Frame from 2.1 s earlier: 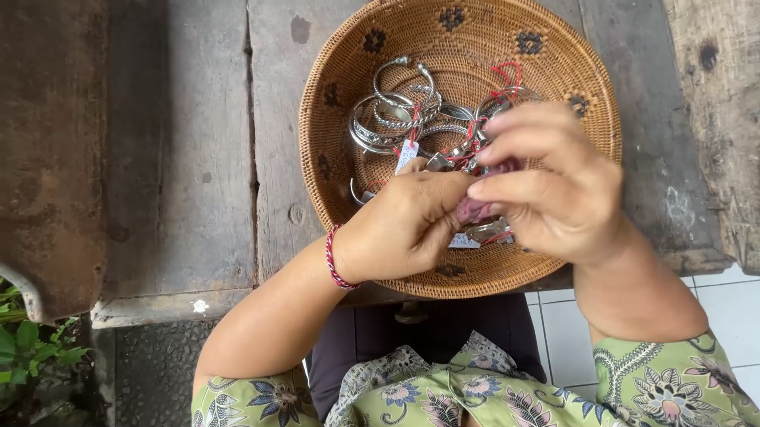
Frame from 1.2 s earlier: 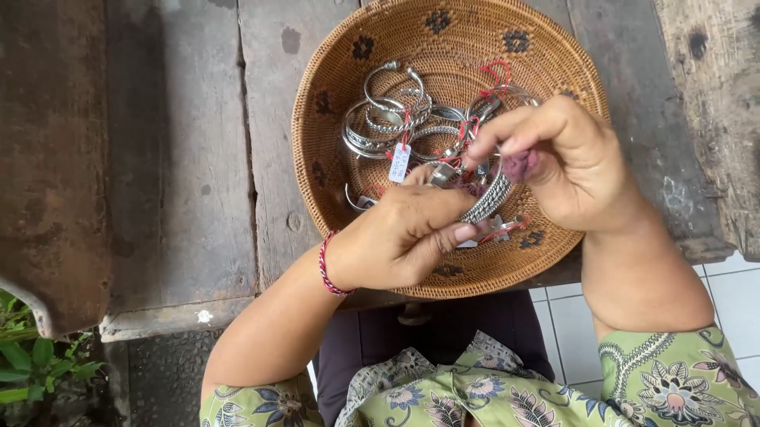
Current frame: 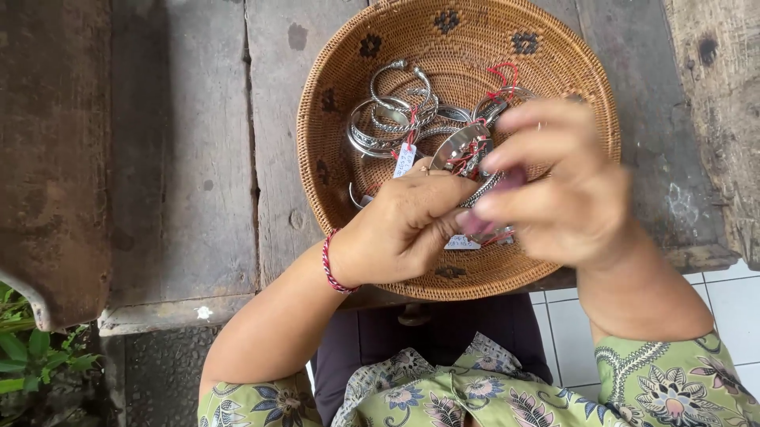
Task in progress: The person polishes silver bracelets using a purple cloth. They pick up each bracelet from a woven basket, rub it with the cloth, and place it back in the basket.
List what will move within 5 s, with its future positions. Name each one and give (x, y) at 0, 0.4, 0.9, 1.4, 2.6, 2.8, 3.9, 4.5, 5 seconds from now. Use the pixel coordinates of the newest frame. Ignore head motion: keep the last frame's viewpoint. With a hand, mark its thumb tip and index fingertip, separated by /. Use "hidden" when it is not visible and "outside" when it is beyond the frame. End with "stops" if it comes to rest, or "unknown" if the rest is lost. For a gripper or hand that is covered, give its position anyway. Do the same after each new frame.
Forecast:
wide patterned silver cuff bracelet: (473, 170) (475, 170) (474, 172) (472, 158) (485, 170) (474, 160) (467, 184) (485, 157) (467, 133)
purple polishing cloth: (492, 204) (493, 210) (506, 191) (491, 206) (508, 176) (481, 208) (532, 202) (479, 132) (458, 112)
left hand: (469, 213)/(473, 224) (472, 216)/(470, 229) (470, 215)/(487, 206) (432, 211)/(475, 223) (474, 220)/(498, 203) (467, 213)/(500, 191) (408, 140)/(473, 130) (482, 209)/(479, 116) (474, 169)/(463, 98)
right hand: (490, 198)/(487, 209) (497, 204)/(490, 208) (513, 166)/(506, 174) (470, 232)/(486, 204) (509, 177)/(513, 166) (478, 210)/(477, 208) (536, 196)/(529, 184) (484, 154)/(504, 143) (465, 118)/(477, 117)

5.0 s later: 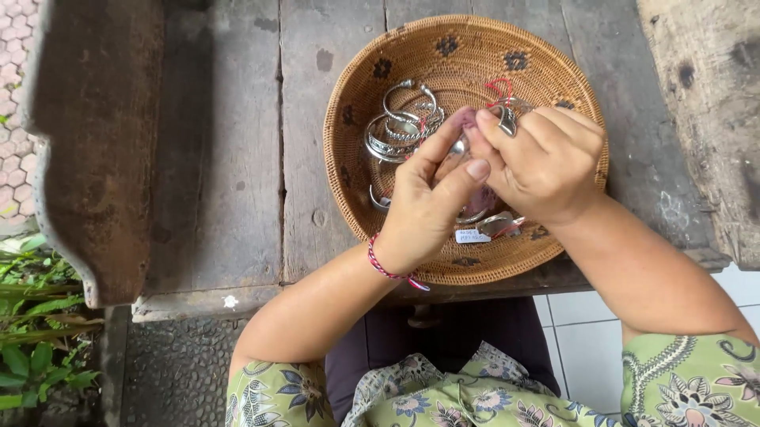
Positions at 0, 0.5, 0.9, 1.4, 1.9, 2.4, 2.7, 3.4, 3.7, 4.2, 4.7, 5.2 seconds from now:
wide patterned silver cuff bracelet: (475, 139) (498, 68) (491, 79) (498, 88) (497, 82) (499, 82) (503, 86) (486, 91) (497, 90) (485, 108) (525, 104) (470, 95)
purple polishing cloth: (468, 120) (482, 47) (470, 82) (496, 74) (480, 92) (473, 97) (470, 107) (493, 73) (499, 71) (498, 85) (519, 65) (507, 96)
left hand: (481, 169)/(471, 112) (488, 97)/(475, 56) (481, 98)/(476, 59) (499, 112)/(505, 63) (476, 104)/(498, 59) (479, 108)/(492, 57) (485, 117)/(491, 64) (483, 113)/(485, 64) (487, 106)/(494, 75) (476, 95)/(502, 78) (526, 144)/(532, 130) (499, 119)/(473, 159)
right hand: (473, 124)/(483, 125) (490, 48)/(502, 59) (478, 83)/(495, 103) (498, 77)/(530, 103) (486, 91)/(492, 107) (485, 99)/(494, 107) (477, 105)/(479, 116) (495, 82)/(511, 98) (505, 72)/(527, 96) (494, 84)/(502, 74) (519, 68)/(513, 75) (512, 116)/(490, 77)

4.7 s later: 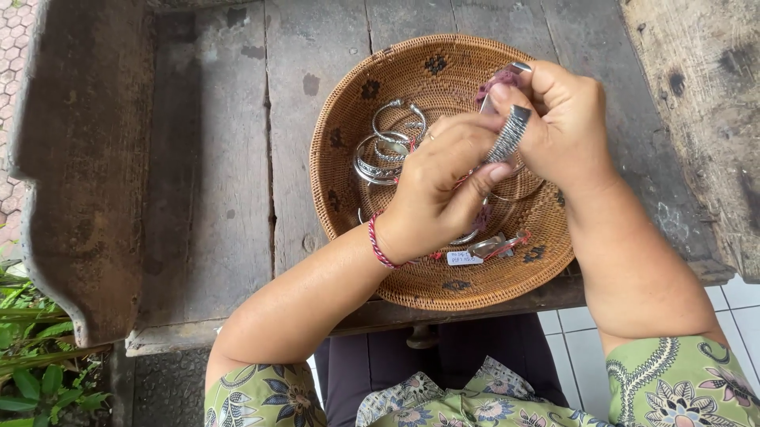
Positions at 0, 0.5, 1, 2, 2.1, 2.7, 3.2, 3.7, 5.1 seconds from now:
wide patterned silver cuff bracelet: (505, 125) (445, 121) (453, 123) (470, 141) (466, 137) (462, 135) (454, 133) (464, 140) (468, 159)
purple polishing cloth: (499, 83) (482, 120) (483, 131) (502, 114) (490, 128) (487, 132) (488, 135) (498, 120) (492, 147)
left hand: (503, 169)/(511, 153) (475, 146)/(453, 183) (484, 147)/(458, 187) (470, 133)/(440, 192) (462, 126)/(438, 189) (460, 125)/(435, 190) (467, 133)/(436, 191) (475, 142)/(446, 196) (470, 145)/(426, 190)
right hand: (498, 86)/(493, 92) (487, 141)/(465, 101) (488, 138)/(465, 120) (511, 99)/(486, 111) (495, 114)/(465, 116) (475, 130)/(459, 120) (493, 136)/(464, 109) (509, 107)/(486, 114) (487, 149)/(484, 156)

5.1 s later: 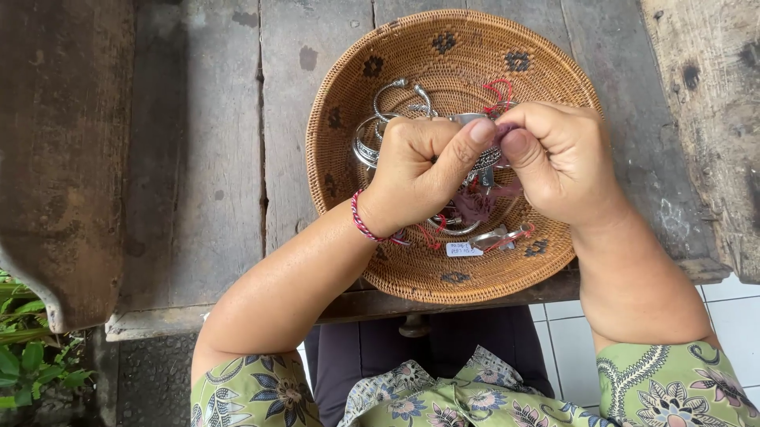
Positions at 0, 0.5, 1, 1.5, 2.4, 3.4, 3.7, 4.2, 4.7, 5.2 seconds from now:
wide patterned silver cuff bracelet: (482, 145) (470, 122) (472, 147) (477, 146) (485, 144) (490, 127) (490, 128) (482, 124) (490, 133) (490, 132)
purple polishing cloth: (505, 133) (491, 150) (484, 151) (485, 149) (504, 141) (510, 126) (509, 120) (503, 136) (513, 118) (509, 114)
left hand: (486, 130)/(434, 176) (484, 128)/(455, 180) (466, 117)/(437, 173) (472, 115)/(444, 175) (480, 134)/(470, 157) (482, 134)/(453, 167) (485, 135)/(455, 167) (488, 142)/(459, 175) (474, 138)/(444, 177) (471, 129)/(439, 172)
right hand: (501, 135)/(494, 143) (497, 156)/(488, 135) (486, 162)/(474, 127) (484, 160)/(475, 131) (509, 147)/(492, 107) (514, 138)/(499, 103) (517, 119)/(500, 107) (502, 149)/(487, 116) (516, 131)/(505, 96) (518, 130)/(504, 102)

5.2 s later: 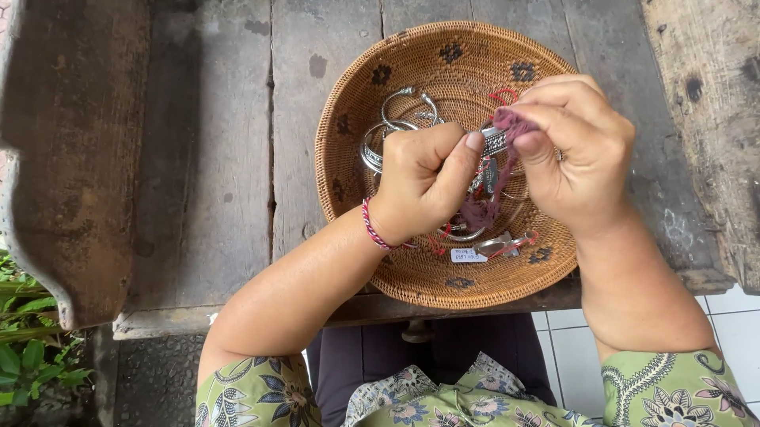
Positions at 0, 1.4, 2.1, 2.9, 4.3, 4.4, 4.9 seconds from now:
wide patterned silver cuff bracelet: (494, 141) (496, 134) (495, 138) (480, 143) (470, 139) (479, 145) (490, 151)
purple polishing cloth: (513, 125) (519, 107) (518, 111) (498, 162) (488, 151) (506, 132) (514, 132)
left hand: (475, 138)/(444, 180) (481, 138)/(453, 180) (463, 135)/(428, 180) (475, 150)/(434, 188) (463, 161)/(446, 188) (448, 158)/(441, 184) (460, 155)/(447, 191)
right hand: (522, 140)/(508, 113) (525, 115)/(510, 93) (532, 115)/(518, 100) (502, 177)/(485, 142) (479, 155)/(475, 123) (498, 146)/(494, 106) (524, 148)/(495, 129)

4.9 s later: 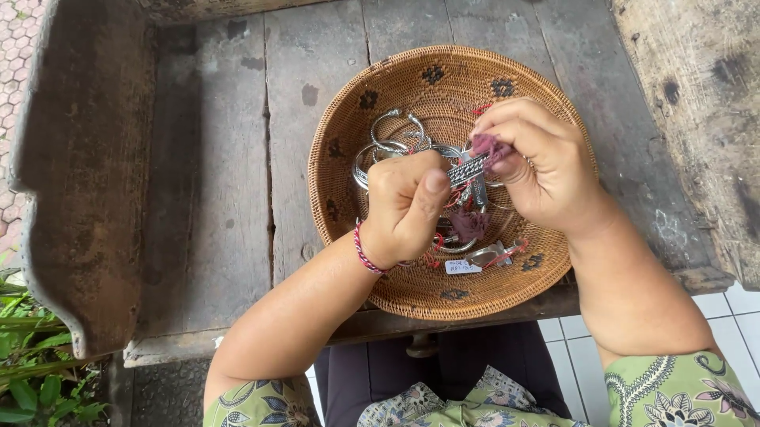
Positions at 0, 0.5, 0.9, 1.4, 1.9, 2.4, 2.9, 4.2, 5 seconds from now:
wide patterned silver cuff bracelet: (465, 168) (467, 163) (477, 159) (484, 152) (483, 144) (497, 154) (483, 148) (491, 143) (481, 171)
purple polishing cloth: (489, 148) (487, 147) (502, 135) (504, 140) (482, 168) (526, 125) (508, 120) (496, 171) (505, 158)
left hand: (436, 174)/(431, 207) (455, 162)/(442, 191) (451, 164)/(443, 197) (475, 182)/(490, 164) (484, 187)/(483, 192) (474, 188)/(492, 170) (475, 183)/(481, 168) (472, 186)/(480, 198) (474, 194)/(496, 183)
right hand: (497, 163)/(474, 147) (494, 163)/(474, 137) (512, 144)/(484, 140) (515, 156)/(494, 120) (479, 182)/(468, 143) (543, 120)/(510, 129) (515, 131)/(498, 105) (500, 172)/(500, 168) (505, 162)/(505, 150)

